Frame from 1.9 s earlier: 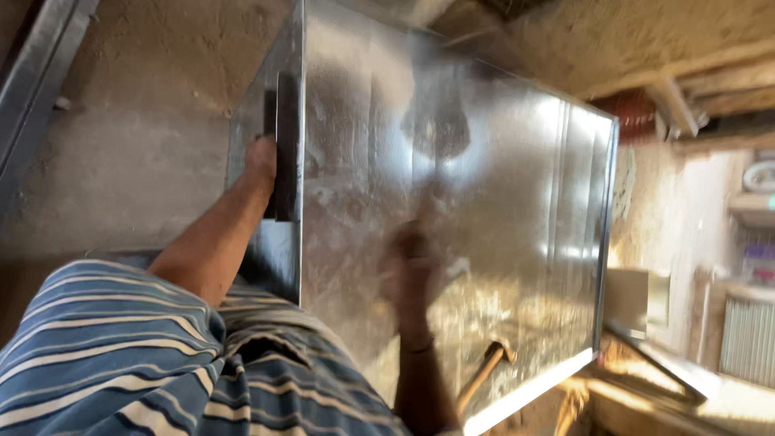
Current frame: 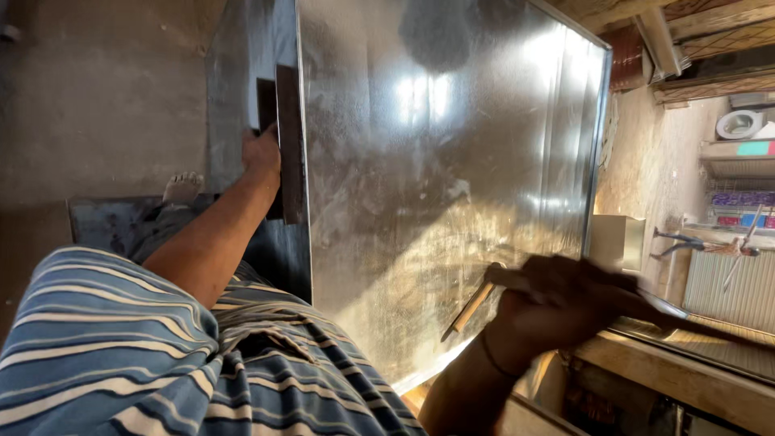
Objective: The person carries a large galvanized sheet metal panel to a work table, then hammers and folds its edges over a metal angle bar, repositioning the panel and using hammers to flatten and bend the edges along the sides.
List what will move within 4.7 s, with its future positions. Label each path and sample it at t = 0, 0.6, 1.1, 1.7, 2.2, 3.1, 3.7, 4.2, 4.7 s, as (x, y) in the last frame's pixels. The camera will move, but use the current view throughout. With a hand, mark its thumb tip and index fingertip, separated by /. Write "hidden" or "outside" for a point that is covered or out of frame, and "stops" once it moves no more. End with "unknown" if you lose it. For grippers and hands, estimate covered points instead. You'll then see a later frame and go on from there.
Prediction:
long wooden-handled hammer: (660, 315) hidden hidden (359, 214) (430, 219) (347, 282) (380, 263) stops
dark steel channel bar: (286, 143) (291, 151) (290, 160) (285, 180) (287, 198) (283, 223) (313, 226) (324, 220) (326, 215)
left hand: (269, 116)/(273, 119) (272, 127)/(290, 124) (281, 138)/(275, 147) (286, 142)/(292, 141) (282, 172)/(282, 176) (279, 193)/(278, 198) (318, 219)/(284, 193) (308, 206)/(300, 195) (307, 205)/(299, 193)
right hand: (536, 281)/(513, 295) (407, 271)/(395, 278) (373, 280)/(369, 281) (368, 289)/(368, 290) (394, 301)/(396, 304) (325, 328)/(336, 339) (358, 300)/(353, 308) stops

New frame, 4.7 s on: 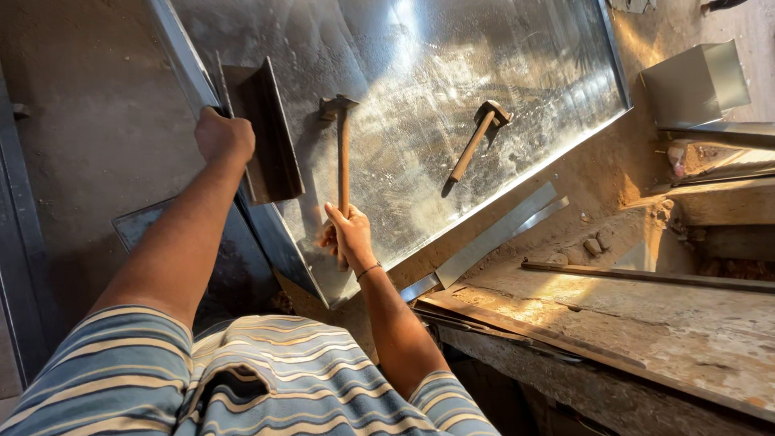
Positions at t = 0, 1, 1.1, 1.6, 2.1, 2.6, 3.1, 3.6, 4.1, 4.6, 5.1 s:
long wooden-handled hammer: (343, 163) (337, 164) (336, 165) (336, 162) (336, 161) (336, 162) (305, 158) (284, 180) (296, 180) (331, 167) (429, 124)
dark steel channel bar: (263, 131) (260, 129) (261, 127) (259, 126) (258, 125) (255, 139) (241, 159) (247, 177) (252, 189) (262, 204) (278, 217)
left hand: (232, 124)/(220, 116) (234, 118)/(211, 97) (232, 118)/(208, 95) (238, 118)/(204, 93) (241, 120)/(205, 93) (235, 117)/(210, 110) (213, 112)/(232, 117) (224, 134)/(239, 141) (222, 156)/(239, 154) (239, 169)/(249, 172) (249, 185)/(251, 181)
right hand: (328, 205)/(331, 217) (325, 209)/(330, 219) (325, 210)/(330, 219) (325, 210)/(329, 217) (327, 208)/(329, 212) (334, 204)/(330, 200) (324, 199)/(337, 208) (306, 214)/(319, 222) (326, 222)/(336, 231) (365, 235)/(368, 238) (417, 237)/(414, 239)

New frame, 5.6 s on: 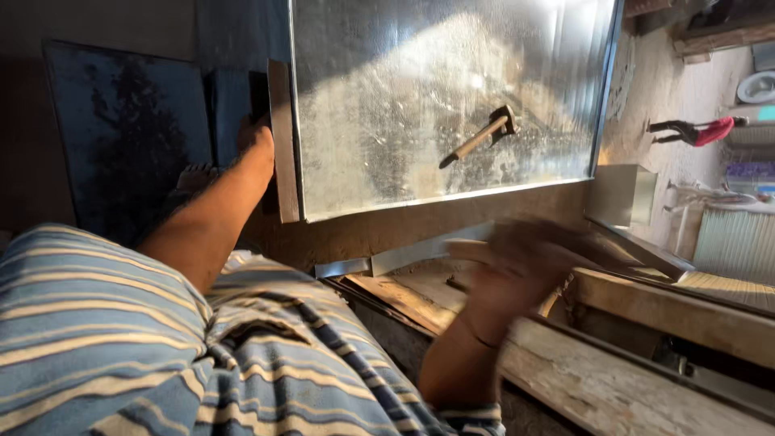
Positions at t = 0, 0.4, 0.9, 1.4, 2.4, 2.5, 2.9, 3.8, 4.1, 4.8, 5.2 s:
long wooden-handled hammer: (612, 260) (505, 173) (622, 309) (621, 380) (425, 323) (332, 257) (336, 263) (393, 222) (338, 236) (528, 396) (542, 390)
dark steel channel bar: (281, 140) (288, 159) (290, 170) (291, 189) (300, 209) (294, 209) (297, 213) (302, 201) (304, 199) (308, 205) (308, 206)
left hand: (266, 94)/(262, 93) (274, 107)/(275, 106) (290, 120)/(297, 120) (296, 139)/(306, 139) (299, 171)/(310, 172) (296, 171)/(308, 173) (291, 171)/(303, 173) (300, 158)/(317, 161) (301, 160)/(319, 164) (306, 171)/(326, 173) (314, 171)/(333, 178)
right hand: (484, 242)/(471, 258) (433, 251)/(429, 257) (452, 272)/(447, 261) (455, 306)/(446, 301) (366, 306)/(367, 308) (340, 308)/(345, 309) (347, 314)/(353, 319) (367, 288)/(367, 286) (354, 291)/(355, 296) (398, 313)/(396, 321) (412, 318)/(398, 333)

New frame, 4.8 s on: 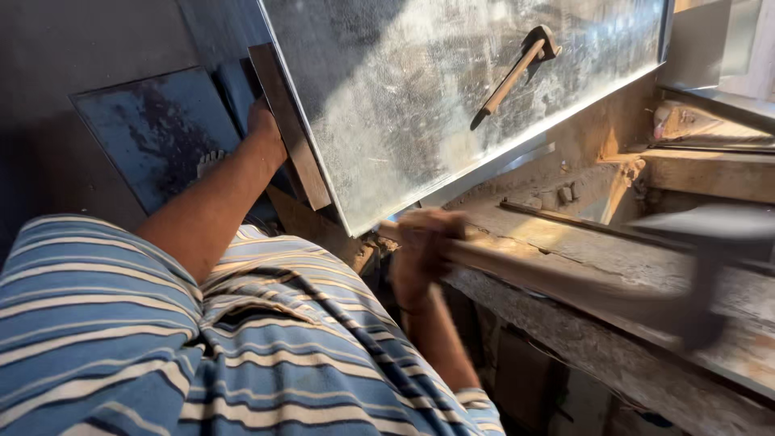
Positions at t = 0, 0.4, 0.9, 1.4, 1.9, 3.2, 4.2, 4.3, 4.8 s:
long wooden-handled hammer: (575, 285) (592, 275) (397, 165) (327, 139) (344, 76) outside (574, 10) outside outside
dark steel channel bar: (288, 126) (288, 127) (277, 122) (270, 101) (252, 73) outside outside outside outside
left hand: (270, 84)/(297, 81) (279, 82)/(305, 84) (265, 69)/(285, 76) (253, 43)/(271, 55) (229, 12)/(251, 21) outside outside outside outside
right hand: (406, 222)/(406, 231) (421, 224)/(410, 243) (378, 212)/(377, 222) (342, 196)/(348, 205) (338, 165)/(343, 175) (318, 71)/(323, 76) (364, 16)/(360, 41) (288, 17)/(305, 44) (267, 30)/(289, 46)

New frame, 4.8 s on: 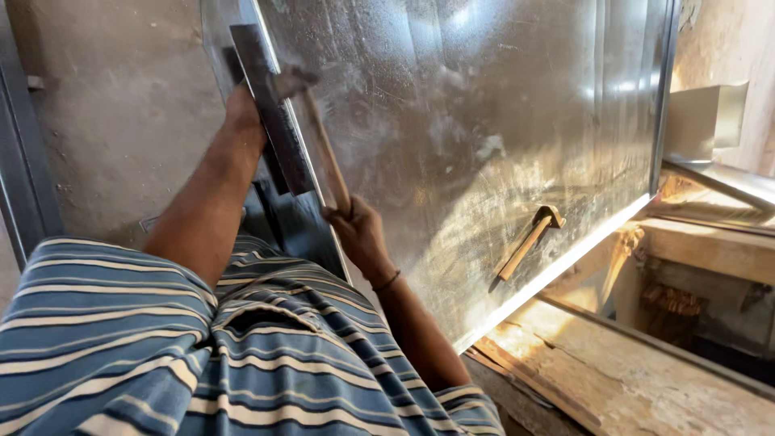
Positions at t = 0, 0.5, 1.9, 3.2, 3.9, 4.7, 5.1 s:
long wooden-handled hammer: (325, 145) (362, 85) (362, 136) (359, 45) (344, 49) (326, 84) (323, 134)
dark steel channel bar: (270, 111) (258, 99) (274, 5) (287, 4) (279, 17) (242, 23) (237, 25)
left hand: (259, 59)/(278, 64) (244, 34)/(263, 38) (277, 22)/(256, 28) (296, 15)/(280, 36) (286, 34)/(280, 38) (243, 42)/(238, 14) (252, 36)/(250, 28)
right hand: (338, 210)/(354, 223) (354, 168)/(363, 177) (346, 189)/(350, 198) (361, 92)/(344, 114) (340, 91)/(334, 105) (323, 125)/(324, 128) (339, 177)/(332, 186)

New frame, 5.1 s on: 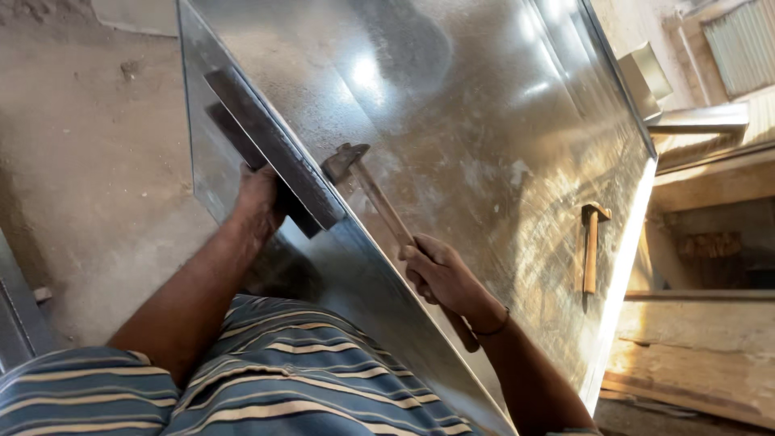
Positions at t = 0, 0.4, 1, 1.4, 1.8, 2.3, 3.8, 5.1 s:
long wooden-handled hammer: (385, 216) (448, 182) (442, 114) (400, 138) (451, 112) (598, 73) (322, 53) (487, 261)
dark steel channel bar: (271, 151) (274, 156) (264, 148) (261, 147) (268, 141) (259, 134) (227, 109) (417, 130)
large galvanized sheet metal box: (454, 163) (454, 163) (454, 163) (454, 163) (454, 163) (454, 163) (454, 163) (489, 206)
left hand: (289, 155)/(281, 151) (281, 152)/(263, 146) (279, 145)/(268, 136) (278, 149)/(272, 138) (268, 133)/(264, 127) (262, 133)/(246, 127) (221, 93)/(214, 88) (219, 45)/(226, 38)
right hand: (417, 250)/(411, 262) (424, 224)/(411, 237) (444, 193)/(430, 203) (428, 213)/(420, 216) (451, 183)/(445, 199) (482, 143)/(457, 162) (333, 121)/(330, 130) (502, 332)/(507, 343)

